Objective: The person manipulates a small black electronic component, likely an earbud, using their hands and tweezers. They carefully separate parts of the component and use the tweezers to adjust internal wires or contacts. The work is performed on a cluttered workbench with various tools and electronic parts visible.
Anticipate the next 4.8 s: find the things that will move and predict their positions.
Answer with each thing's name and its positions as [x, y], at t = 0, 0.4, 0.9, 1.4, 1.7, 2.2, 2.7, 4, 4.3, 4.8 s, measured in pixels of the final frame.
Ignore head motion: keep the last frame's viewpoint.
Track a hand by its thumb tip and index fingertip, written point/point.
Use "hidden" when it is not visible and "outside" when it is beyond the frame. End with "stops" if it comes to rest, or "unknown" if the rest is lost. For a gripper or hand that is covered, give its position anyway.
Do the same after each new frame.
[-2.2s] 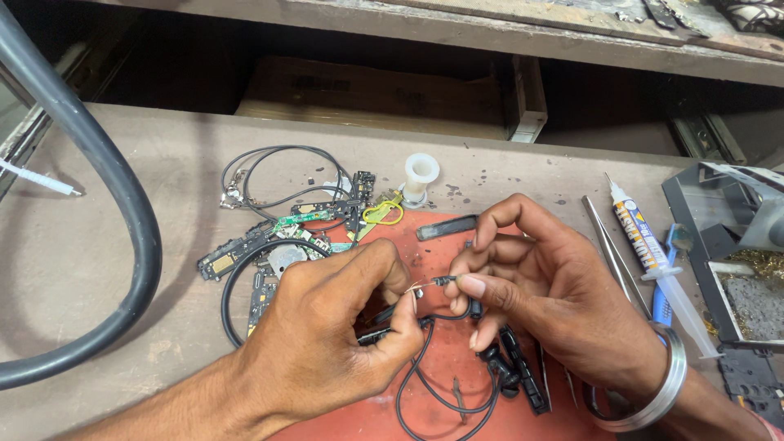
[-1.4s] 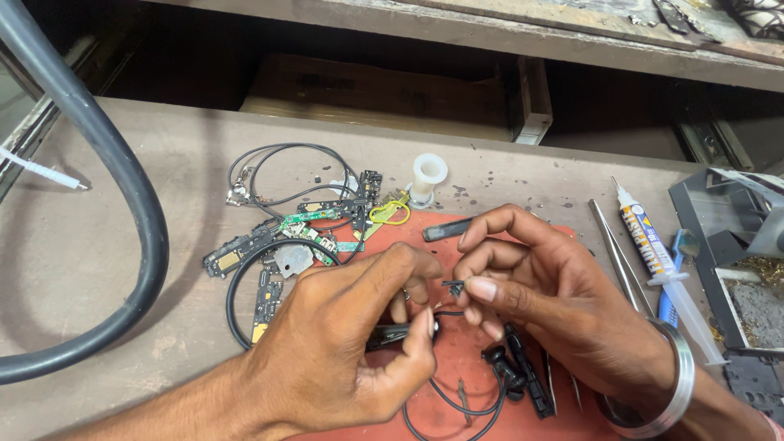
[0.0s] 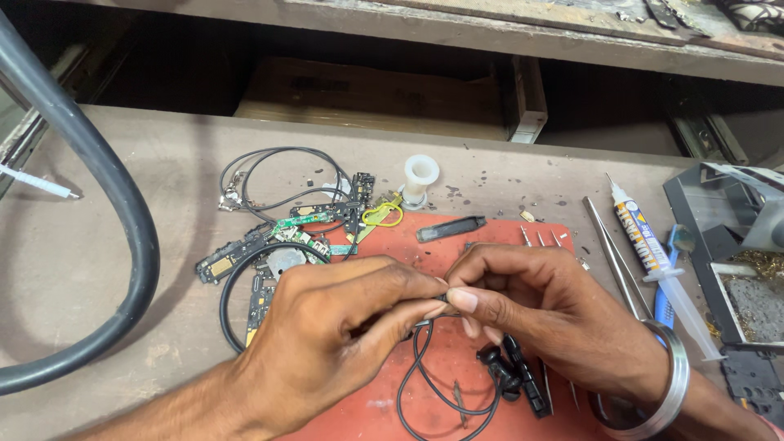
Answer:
small black rubber cable sleeve: [443, 296] [439, 293] [437, 296] [433, 310] hidden hidden hidden [467, 281] [459, 277] [463, 267]
thin black earphone cable: [418, 355] [418, 352] [419, 353] [419, 370] [427, 376] [437, 405] [454, 438] [450, 352] stops
neckband earphone circuit board module: hidden [391, 341] [391, 340] [385, 325] [387, 330] [385, 346] [391, 379] [392, 344] stops
left hand: [432, 315]/[437, 289] [430, 301]/[438, 301] [419, 300]/[422, 304] [437, 336]/[429, 327] [437, 346]/[430, 336] [436, 387]/[424, 382] outside/[418, 432] [422, 372]/[424, 318] stops
right hand: [462, 299]/[446, 312] [470, 285]/[455, 317] [473, 277]/[459, 315] [461, 298]/[451, 322] [456, 326]/[459, 348] [454, 368]/[461, 390] [470, 429]/[474, 439] [470, 325]/[457, 301] [469, 308]/[446, 297] [482, 271]/[454, 289]

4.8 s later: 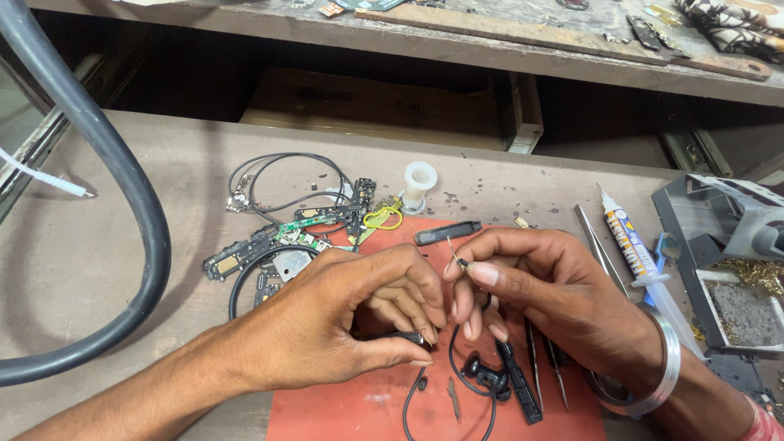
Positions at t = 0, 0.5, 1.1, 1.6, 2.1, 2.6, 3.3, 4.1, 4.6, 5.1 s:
small black rubber cable sleeve: [463, 263] [461, 261] [446, 283] [444, 293] [440, 288] [441, 290] hidden hidden hidden hidden
thin black earphone cable: [452, 349] [441, 341] [440, 350] [451, 365] [457, 369] [458, 369] [456, 351] [466, 356] [470, 361] [473, 365]
left hand: [422, 366]/[430, 311] [425, 352]/[424, 304] [420, 299]/[451, 257] [430, 318]/[442, 282] [415, 283]/[417, 274] [423, 297]/[433, 283] [427, 291]/[428, 256] [418, 287]/[427, 276] [420, 292]/[429, 281] [418, 294]/[427, 282]
right hand: [481, 267]/[454, 285] [484, 268]/[447, 270] [472, 284]/[456, 282] [463, 288]/[459, 302] [465, 285]/[464, 302] [463, 290]/[457, 301] [477, 274]/[463, 280] [478, 279]/[463, 292] [473, 287]/[460, 298] [471, 290]/[458, 297]

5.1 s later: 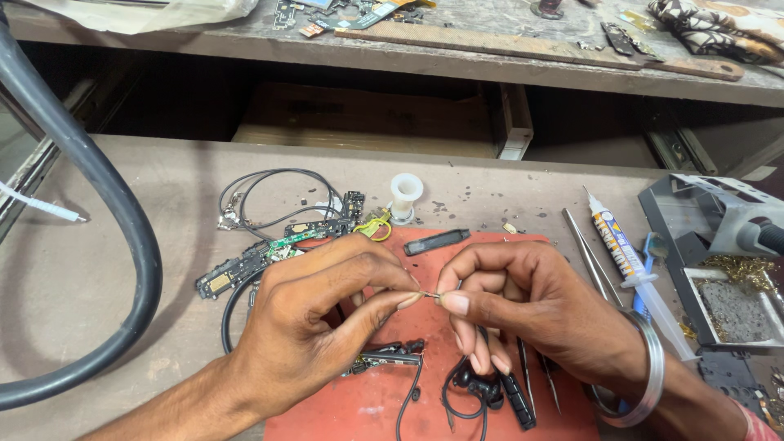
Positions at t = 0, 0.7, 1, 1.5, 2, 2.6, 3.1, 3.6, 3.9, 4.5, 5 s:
thin black earphone cable: [453, 371] [450, 374] [450, 374] [450, 374] [452, 371] [487, 270] [472, 279] [431, 318] stops
left hand: [401, 303]/[409, 291] [400, 301]/[404, 290] [403, 308]/[411, 300] [399, 306]/[406, 298] [403, 311]/[411, 295] [404, 328]/[416, 316] [415, 428]/[402, 398] [433, 374]/[408, 351] [421, 340]/[407, 331] [384, 311]/[415, 298] [427, 261]/[449, 249]
right hand: [454, 298]/[443, 304] [453, 304]/[444, 316] [454, 306]/[440, 311] [455, 303]/[440, 314] [453, 297]/[444, 303] [502, 220]/[499, 214] [521, 204]/[519, 198] [502, 219]/[501, 225] [520, 212]/[523, 230] [565, 186]/[570, 188] [545, 271]/[553, 266]

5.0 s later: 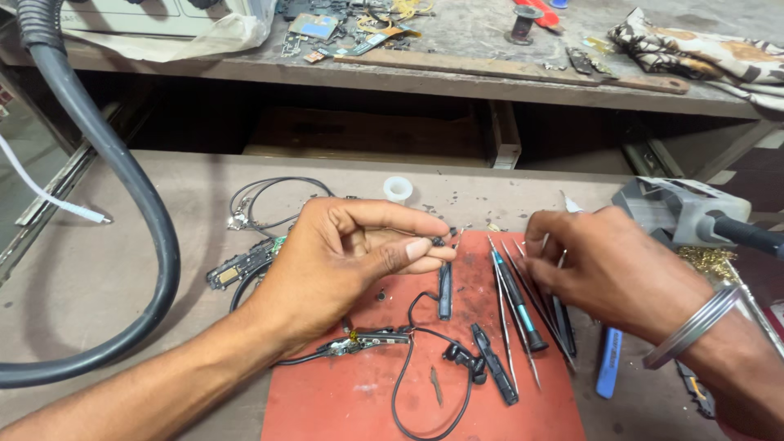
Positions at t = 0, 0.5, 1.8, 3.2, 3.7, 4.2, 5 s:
small black rubber cable sleeve: [436, 241] [442, 241] [424, 221] [425, 245] stops
black-handled metal tweezers: [550, 312] [559, 316] [490, 196] [560, 234] [547, 243] [540, 240] [545, 246]
left hand: [420, 246]/[439, 238] [425, 247]/[444, 232] [406, 229]/[429, 214] [409, 252]/[418, 235] [414, 259]/[423, 232] [406, 244]/[422, 233] [406, 246]/[423, 232]
right hand: [529, 264]/[538, 260] [531, 276]/[535, 258] [502, 208]/[471, 181] [508, 250]/[483, 234] [501, 259]/[475, 241] [498, 255]/[470, 234] [499, 261]/[484, 242]

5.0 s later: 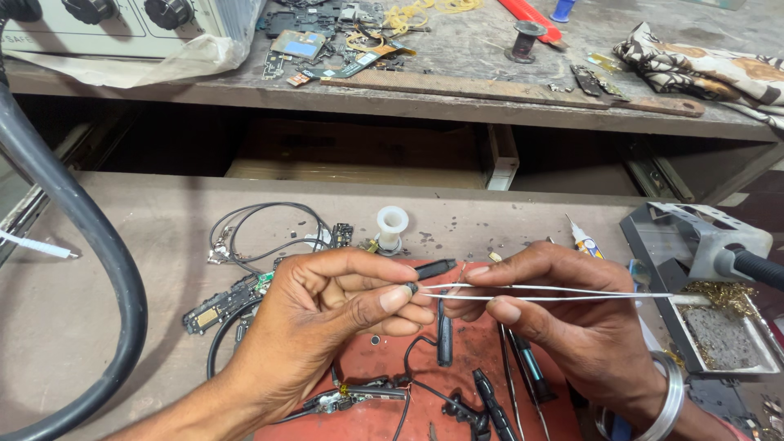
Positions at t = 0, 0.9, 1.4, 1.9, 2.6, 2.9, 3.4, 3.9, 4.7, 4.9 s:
small black rubber cable sleeve: [410, 288] [415, 305] [396, 276] [389, 262] [396, 276] [397, 280] [399, 289] [404, 301] [408, 310] [408, 291]
black-handled metal tweezers: [545, 293] [538, 311] [508, 286] [499, 297] [487, 295] [484, 301] [491, 311] [498, 323] [498, 317] [500, 315]
left hand: [394, 294]/[413, 276] [395, 308]/[414, 295] [379, 286]/[391, 272] [371, 277]/[385, 249] [379, 287]/[382, 252] [378, 291]/[381, 260] [385, 306]/[397, 276] [387, 309]/[399, 298] [397, 321]/[409, 301] [386, 303]/[408, 276]
right hand: [495, 307]/[478, 284] [494, 325]/[475, 302] [498, 310]/[454, 273] [734, 223]/[448, 268] [487, 298]/[465, 289] [483, 297]/[474, 308] [484, 315]/[452, 300] [481, 338]/[465, 308] [480, 316]/[468, 307] [476, 324]/[478, 302]

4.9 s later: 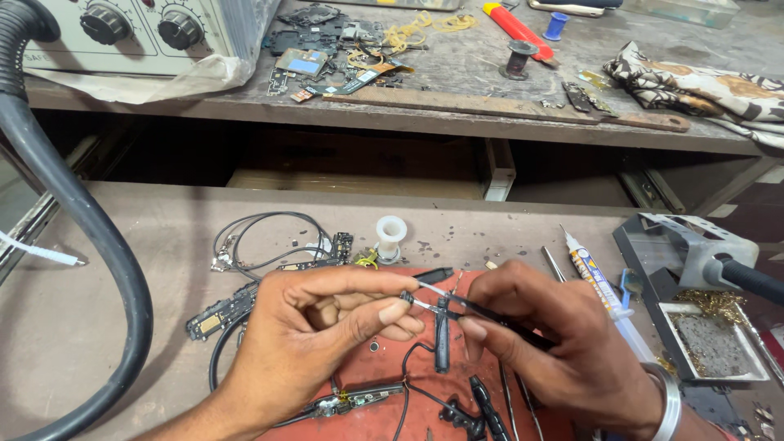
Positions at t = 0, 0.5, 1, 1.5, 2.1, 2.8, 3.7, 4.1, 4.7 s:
small black rubber cable sleeve: [407, 298] [402, 303] [409, 309] [395, 287] [402, 294] [412, 292] [406, 291] [412, 299] [406, 282]
black-handled metal tweezers: [496, 321] [479, 330] [484, 319] [484, 318] [467, 327] [500, 323] [461, 324] [501, 331] [489, 328]
left hand: [386, 308]/[407, 283] [397, 302]/[404, 310] [393, 317]/[406, 308] [378, 288]/[409, 277] [388, 290]/[401, 298] [396, 292]/[411, 290] [389, 290]/[401, 294] [400, 300]/[409, 298] [379, 281]/[407, 285]
right hand: [473, 330]/[475, 308] [460, 350]/[456, 315] [468, 307]/[463, 331] [455, 317]/[446, 303] [461, 342]/[465, 318] [471, 291]/[468, 314] [469, 344]/[466, 314] [469, 297]/[471, 324] [459, 332]/[475, 311]

